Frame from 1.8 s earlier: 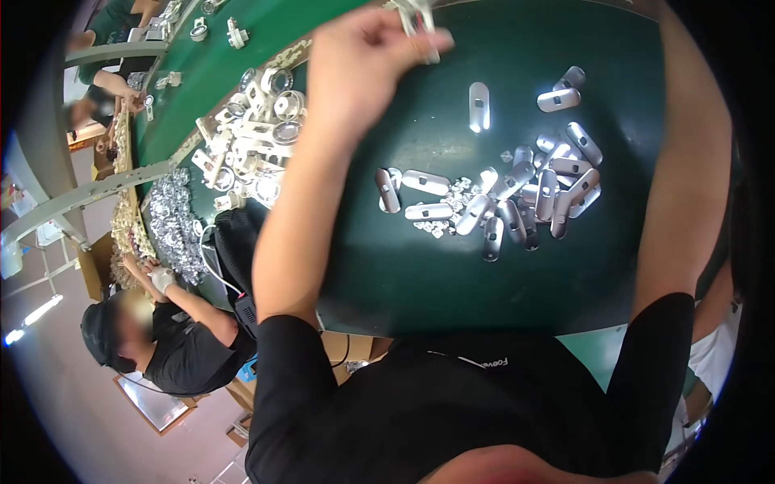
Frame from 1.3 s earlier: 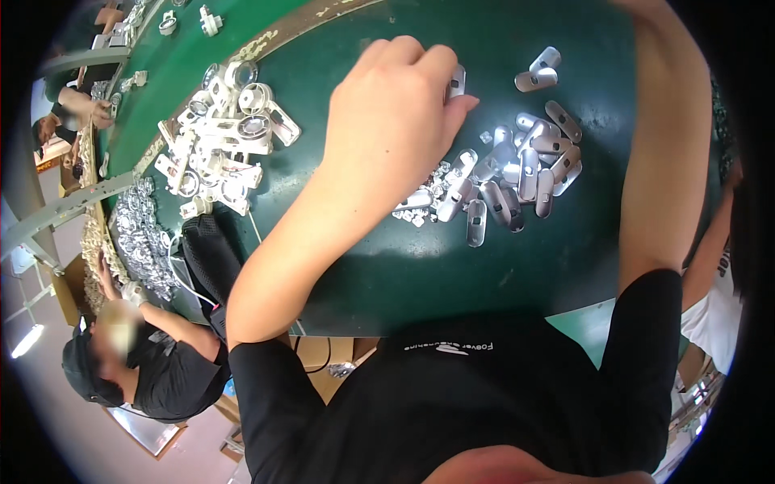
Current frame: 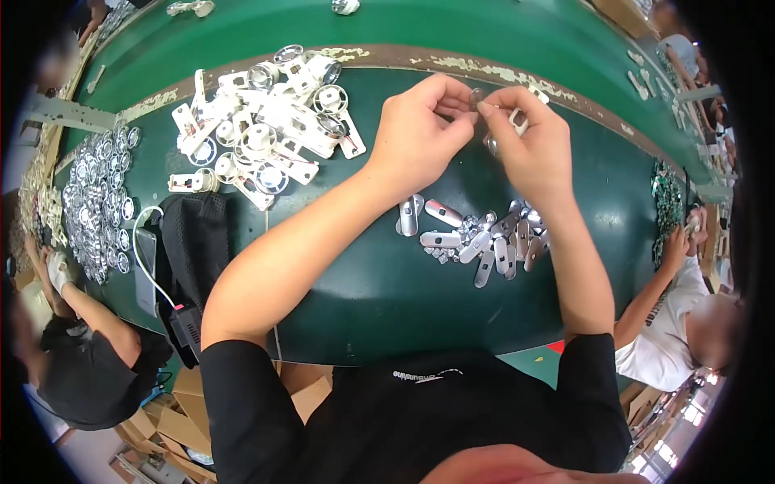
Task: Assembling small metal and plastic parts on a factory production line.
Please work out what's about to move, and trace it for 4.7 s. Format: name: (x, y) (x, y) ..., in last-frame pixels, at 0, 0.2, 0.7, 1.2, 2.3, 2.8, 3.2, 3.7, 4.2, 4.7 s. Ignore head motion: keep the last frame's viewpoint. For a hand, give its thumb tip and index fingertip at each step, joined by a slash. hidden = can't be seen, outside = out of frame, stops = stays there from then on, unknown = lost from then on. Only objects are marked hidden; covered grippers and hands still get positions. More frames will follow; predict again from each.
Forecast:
oval silver cover plate: (476, 97) (468, 88) (457, 92) (456, 91) (462, 95) (465, 86) (485, 123) hidden hidden hidden
white plastic fan housing: (515, 123) (508, 112) (523, 104) (491, 110) (503, 104) (507, 96) (503, 108) (491, 113) (465, 106) (456, 99)
left hand: (470, 117)/(471, 102) (467, 106)/(460, 93) (462, 96)/(456, 91) (458, 96)/(455, 91) (461, 107)/(468, 93) (461, 96)/(466, 82) (475, 101)/(496, 118) (479, 109)/(499, 131) (482, 139)/(486, 124) (454, 117)/(460, 101)
right hand: (485, 109)/(490, 108) (480, 93)/(488, 95) (506, 115)/(499, 69) (492, 128)/(480, 104) (510, 95)/(494, 78) (519, 93)/(505, 60) (522, 85)/(502, 65) (505, 91)/(488, 75) (477, 113)/(465, 84) (479, 108)/(477, 76)

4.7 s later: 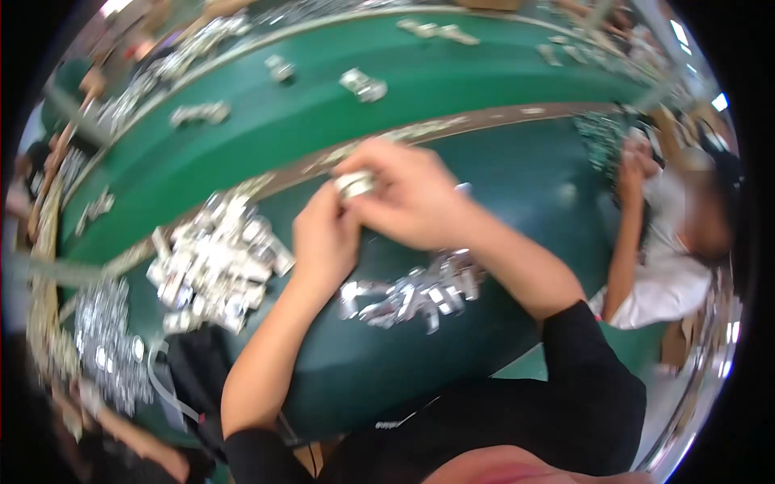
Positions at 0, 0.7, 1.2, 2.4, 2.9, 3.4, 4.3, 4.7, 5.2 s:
white plastic fan housing: (355, 186) (361, 175) (314, 90) (314, 90) (314, 90) (314, 90) (314, 90) (314, 90) hidden
white plastic fan housing: hidden hidden hidden hidden (239, 115) (323, 190) (434, 289) (454, 254) (474, 162)
oval silver cover plate: hidden hidden hidden hidden hidden hidden hidden (378, 234) (360, 177)
left hand: (359, 202)/(359, 186) (360, 200)/(351, 188) (318, 95)/(276, 91) (369, 216)/(358, 197) (376, 234)/(359, 205) (359, 186)/(358, 184) (372, 282)/(368, 272) (359, 242)/(371, 234) (351, 171)/(360, 157)
right hand: (364, 195)/(350, 169) (370, 176)/(358, 162) (409, 111)/(409, 96) (83, 180)/(104, 148) (111, 226)/(126, 197) unknown

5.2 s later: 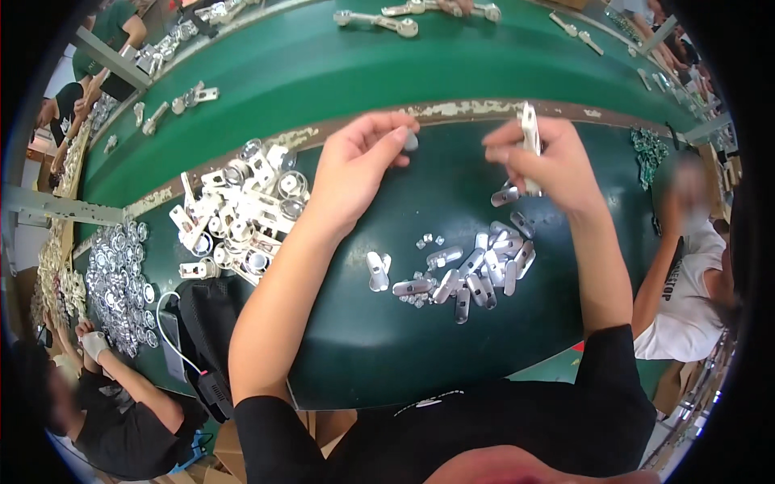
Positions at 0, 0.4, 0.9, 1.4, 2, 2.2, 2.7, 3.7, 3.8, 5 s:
white plastic fan housing: (530, 145) (482, 110) (488, 113) (444, 129) (406, 168) (407, 154) (421, 128) (490, 58) (490, 59) (248, 193)
oval silver cover plate: (409, 140) (403, 129) (415, 135) (417, 122) hidden hidden hidden (434, 166) (434, 166) hidden
left hand: (401, 132)/(411, 120) (405, 135)/(400, 116) (411, 137)/(410, 126) (413, 137)/(415, 121) (417, 169)/(420, 151) (424, 171)/(420, 152) (429, 160)/(425, 146) (428, 175)/(426, 167) (428, 175)/(426, 167) (442, 163)/(439, 147)
right hand: (497, 151)/(487, 142) (451, 121)/(457, 120) (454, 119)/(454, 119) (446, 137)/(440, 121) (428, 149)/(415, 143) (424, 155)/(412, 142) (424, 144)/(420, 125) (497, 63)/(502, 54) (499, 64)/(504, 56) (259, 206)/(244, 172)

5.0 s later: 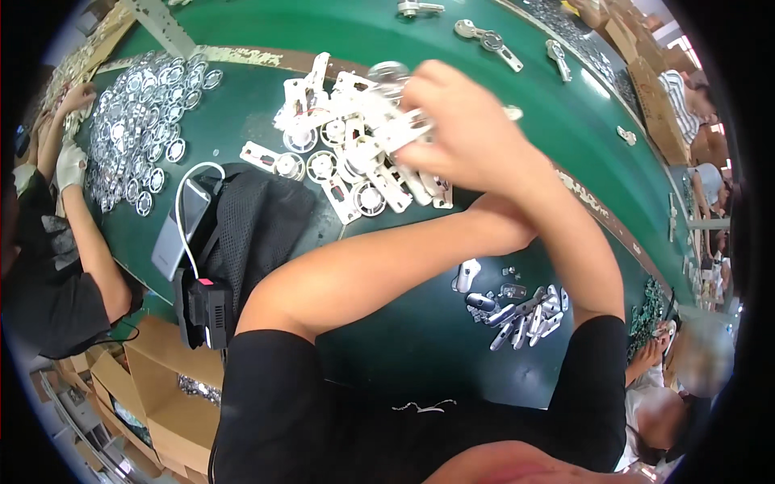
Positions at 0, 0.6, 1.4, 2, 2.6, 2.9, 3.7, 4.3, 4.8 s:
oval silver cover plate: hidden hidden (549, 218) (540, 179) (536, 177) (536, 174) hidden hidden hidden
white plastic fan housing: hidden hidden (551, 109) (579, 163) (591, 170) (559, 170) (545, 171) (525, 155) (569, 132)
left hand: (543, 221)/(547, 207) (546, 226)/(547, 214) (542, 224)/(543, 217) (535, 186)/(533, 183) (538, 175)/(541, 172) (534, 164)/(541, 173) (538, 172)/(546, 179) (518, 183)/(510, 182) (528, 192)/(524, 160)
right hand: (406, 148)/(413, 107) (335, 141)/(346, 81) (538, 82)/(543, 79) (600, 157)/(587, 128) (605, 150)/(589, 130) (568, 150)/(556, 137) (551, 152)/(543, 141) (537, 178)/(543, 156) (570, 123)/(587, 122)

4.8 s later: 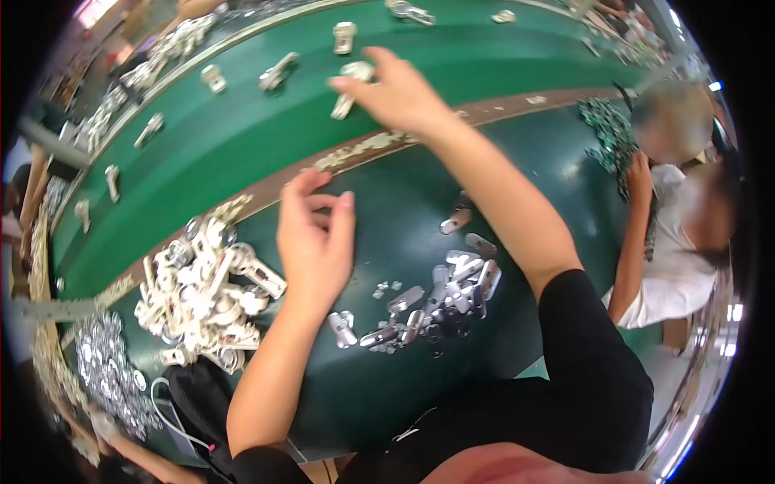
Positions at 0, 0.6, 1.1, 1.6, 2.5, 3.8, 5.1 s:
oval silver cover plate: (455, 221) (455, 221) (455, 221) (455, 221) (459, 223) (364, 199) (360, 194)
white plastic fan housing: hidden hidden hidden hidden (491, 194) (418, 218) (415, 179)
left hand: (346, 198)/(317, 175) (357, 195)/(349, 189) (350, 192)/(346, 193) (351, 193)/(346, 193) (386, 248)/(376, 233) (369, 205)/(366, 185) (366, 195)/(372, 177)
right hand: (334, 85)/(365, 55) (346, 95)/(345, 89) (305, 87)/(299, 77) (398, 102)/(402, 96) (482, 212)/(478, 199) (416, 265)/(415, 265) (414, 134)/(399, 149)

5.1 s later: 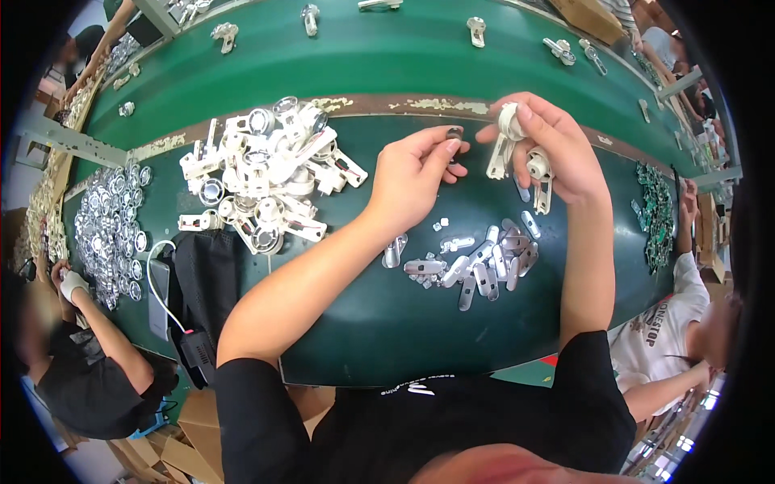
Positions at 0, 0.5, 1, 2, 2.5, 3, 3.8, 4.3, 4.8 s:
white plastic fan housing: (505, 139) (483, 162) (477, 155) (477, 138) (478, 142) (480, 129) (476, 112) hidden hidden
white plastic fan housing: (540, 179) (520, 190) (513, 189) (510, 188) (512, 180) (509, 170) (506, 152) hidden hidden
left hand: (453, 141)/(459, 132) (469, 162)/(490, 170) (478, 180)/(483, 179) (466, 157)/(471, 157) (472, 156)/(478, 154) (468, 153)/(465, 145) (455, 152)/(438, 134) (451, 163)/(449, 158) (445, 185)/(448, 181)
right hand: (518, 104)/(498, 113) (479, 125)/(473, 144) (468, 131)/(474, 143) (471, 122)/(480, 132) (478, 114)/(485, 127) (480, 106)/(484, 117) (495, 83)/(487, 94) (436, 29)/(461, 5) (441, 33)/(437, 18)

